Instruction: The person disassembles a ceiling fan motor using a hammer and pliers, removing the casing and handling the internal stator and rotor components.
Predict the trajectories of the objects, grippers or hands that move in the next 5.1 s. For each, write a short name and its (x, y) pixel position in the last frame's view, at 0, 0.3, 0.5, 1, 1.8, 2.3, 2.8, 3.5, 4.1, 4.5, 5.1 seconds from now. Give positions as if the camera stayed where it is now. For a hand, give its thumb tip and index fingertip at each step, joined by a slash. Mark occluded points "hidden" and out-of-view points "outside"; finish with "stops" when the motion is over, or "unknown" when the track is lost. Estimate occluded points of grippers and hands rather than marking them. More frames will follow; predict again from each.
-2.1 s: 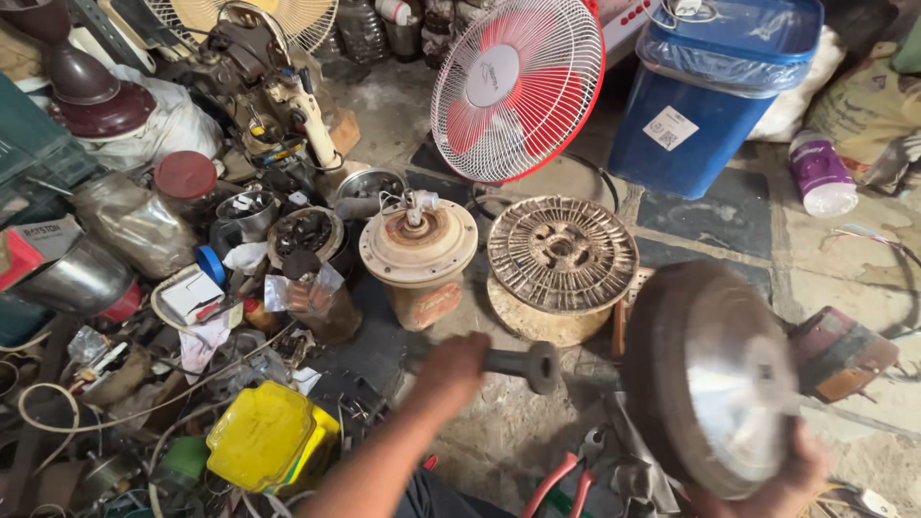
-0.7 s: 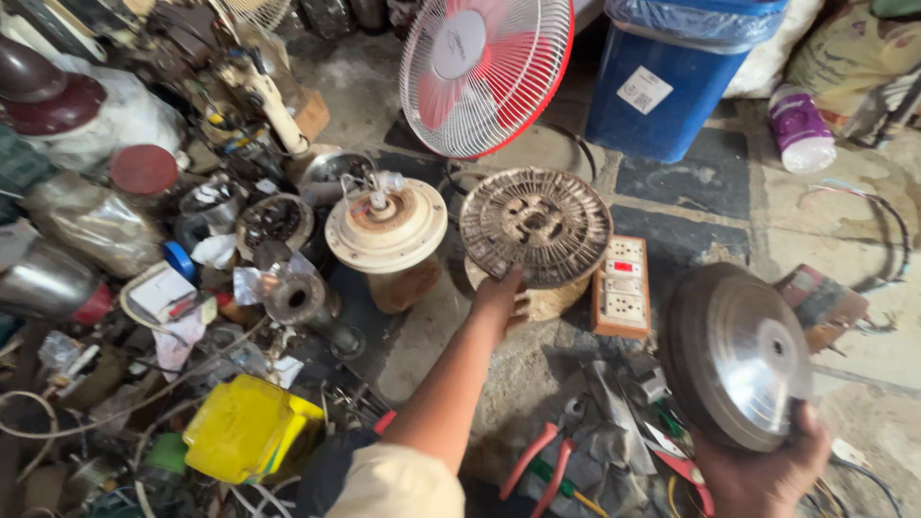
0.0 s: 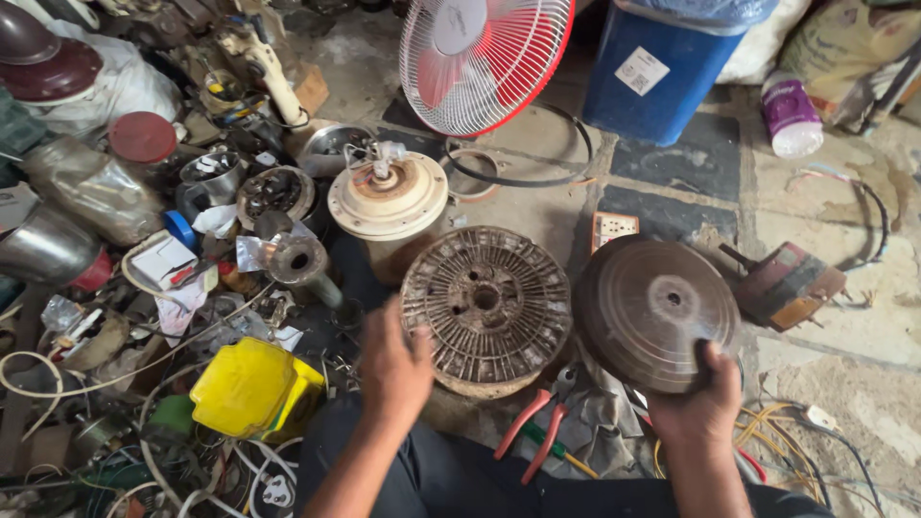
dark brown ceiling fan motor: (658, 314) (542, 279) (490, 281) (483, 296) (510, 273) (510, 273) (510, 273) (510, 273) (510, 273) (512, 282) (506, 280)
yellow plastic container: (253, 390) (253, 390) (253, 390) (253, 390) (253, 390) (253, 390) (246, 334) (280, 359) (264, 385) stops
left hand: (444, 332)/(433, 314) (465, 236)/(490, 236) (431, 249)/(446, 248) (427, 279)/(428, 271) (285, 389)/(292, 375) (179, 347)/(179, 332) (279, 336)/(226, 302) (300, 381)/(250, 333) (340, 314)/(311, 282) (446, 247)/(450, 241) (448, 240)/(454, 234)
right hand: (710, 345)/(686, 317) (555, 322)/(588, 254) (526, 341)/(504, 272) (519, 358)/(470, 321) (782, 489)/(777, 451) (603, 423)/(589, 380) (414, 367)/(404, 344) (358, 374)/(349, 354) (406, 399)/(402, 380) (579, 272)/(585, 263) (561, 304)/(567, 293)

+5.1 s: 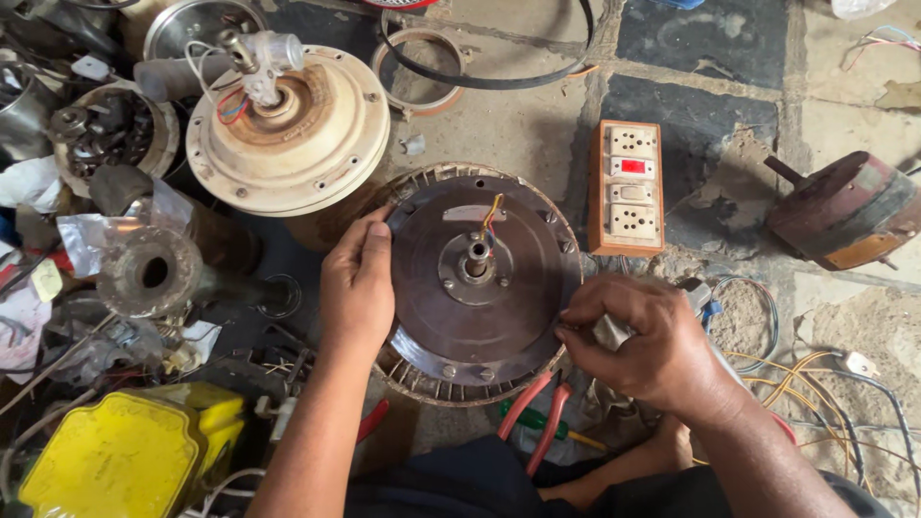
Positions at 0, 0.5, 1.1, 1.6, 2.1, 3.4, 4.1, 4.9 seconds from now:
left hand: (380, 224)/(392, 206) (373, 238)/(385, 219) (383, 224)/(385, 222) (366, 233)/(387, 238) (372, 249)/(389, 219) (377, 254)/(391, 216) (379, 245)/(392, 219) (385, 241)/(395, 217)
right hand: (569, 334)/(578, 319) (567, 308)/(575, 292) (560, 337)/(568, 316) (565, 311)/(576, 291) (566, 326)/(575, 304) (616, 265)/(624, 252) (588, 269)/(573, 269) (610, 299)/(604, 280)

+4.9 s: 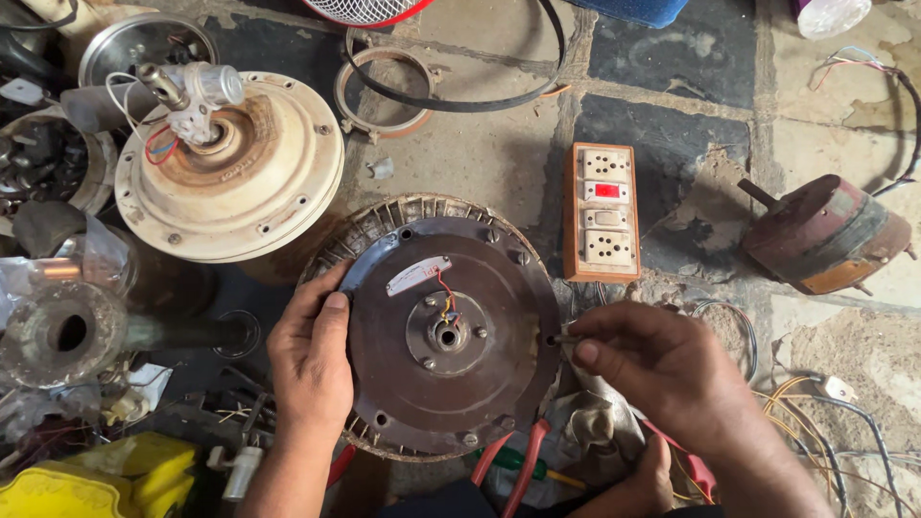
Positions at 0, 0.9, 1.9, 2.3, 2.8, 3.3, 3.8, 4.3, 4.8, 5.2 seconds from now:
left hand: (338, 295)/(351, 266) (343, 292)/(358, 266) (339, 305)/(355, 252) (332, 314)/(357, 265) (331, 304)/(355, 253) (329, 299)/(356, 248) (335, 303)/(359, 243) (342, 305)/(362, 250) (335, 293)/(362, 243) (336, 293)/(361, 243)
right hand: (585, 355)/(579, 331) (554, 358)/(555, 335) (557, 335)/(561, 318) (562, 331)/(564, 315) (558, 338)/(559, 315) (559, 325)/(565, 312) (572, 290)/(560, 266) (558, 287)/(540, 276) (585, 329)/(579, 308) (559, 333)/(558, 312)

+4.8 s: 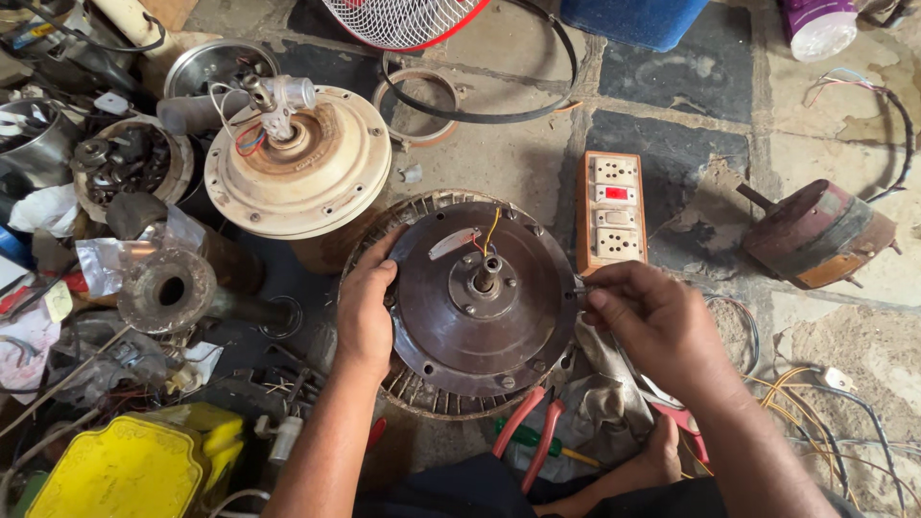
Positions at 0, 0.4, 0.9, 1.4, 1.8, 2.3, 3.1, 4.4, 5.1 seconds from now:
left hand: (386, 267)/(407, 229) (387, 267)/(406, 229) (400, 258)/(411, 235) (391, 268)/(403, 241) (386, 273)/(405, 234) (386, 269)/(408, 234) (386, 270)/(409, 235) (240, 335)/(261, 325) (315, 363)/(308, 354)
right hand: (599, 300)/(593, 285) (576, 304)/(575, 287) (578, 319)/(577, 296) (573, 303)/(576, 281) (569, 297)/(574, 278) (570, 306)/(575, 291) (577, 312)/(579, 293) (584, 304)/(590, 287) (587, 307)/(595, 295)

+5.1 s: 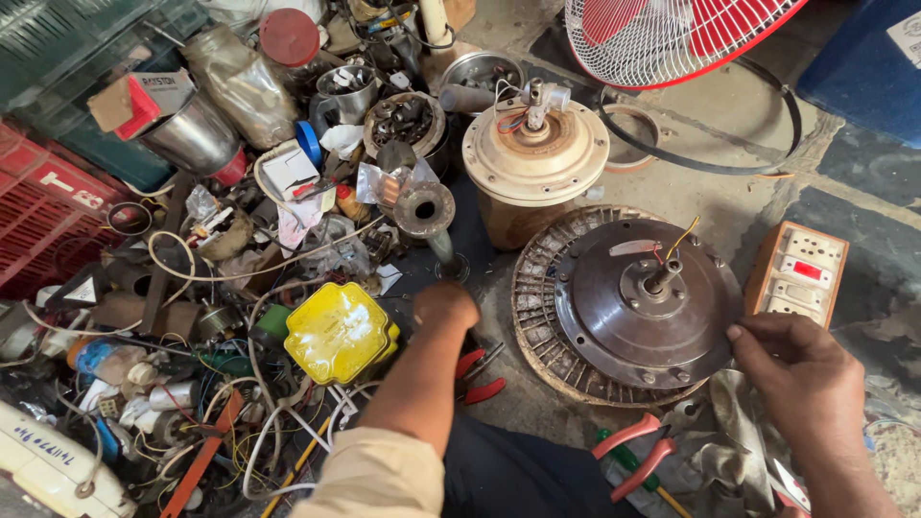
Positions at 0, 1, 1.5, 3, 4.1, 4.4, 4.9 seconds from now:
dark brown ceiling fan motor: (648, 302) (582, 266) (582, 266) (663, 291) stops
left hand: (461, 307)/(455, 299) (335, 200)/(336, 202) (351, 189)/(353, 188) (591, 237)/(593, 230) stops
right hand: (737, 336)/(749, 329) (475, 345)/(468, 330) (453, 361)/(464, 344) (774, 285)/(778, 270) (754, 298)/(757, 282) stops

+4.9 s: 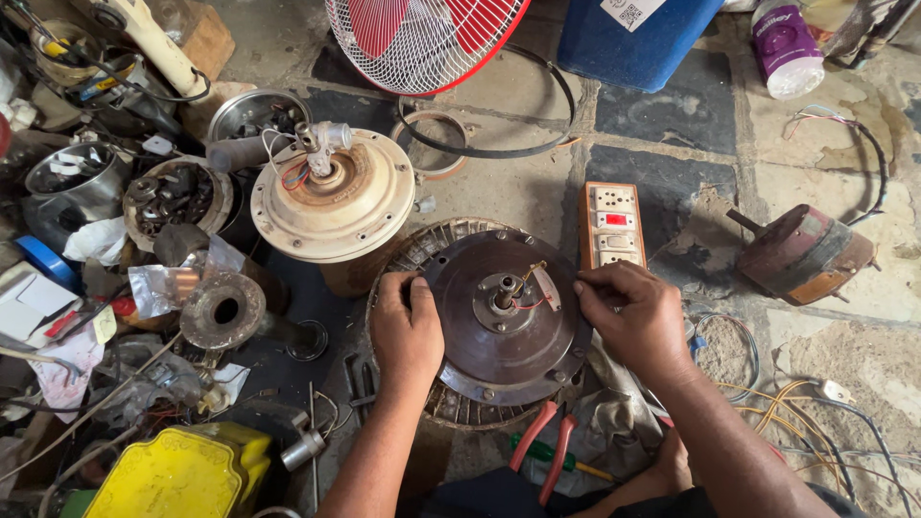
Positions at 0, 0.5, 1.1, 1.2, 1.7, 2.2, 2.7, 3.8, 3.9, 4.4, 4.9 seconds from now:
dark brown ceiling fan motor: (504, 317) (503, 316) (502, 317) (501, 316) (501, 315) (501, 315) (503, 315) (501, 316) (499, 318) (524, 309) (472, 325)
left hand: (418, 280)/(417, 276) (417, 280)/(415, 276) (416, 281)/(414, 276) (415, 281)/(413, 276) (416, 281)/(414, 276) (417, 284)/(414, 278) (418, 295)/(426, 270) (412, 289)/(423, 267) (411, 290)/(422, 267) (304, 291)/(307, 273) outside
right hand: (580, 289)/(583, 276) (579, 288)/(577, 274) (576, 288)/(580, 276) (578, 290)/(580, 277) (579, 288)/(584, 278) (576, 286)/(581, 277) (579, 285)/(578, 274) (581, 301)/(583, 289) (580, 299)/(580, 286) (594, 290)/(599, 282) (383, 492)/(368, 470)

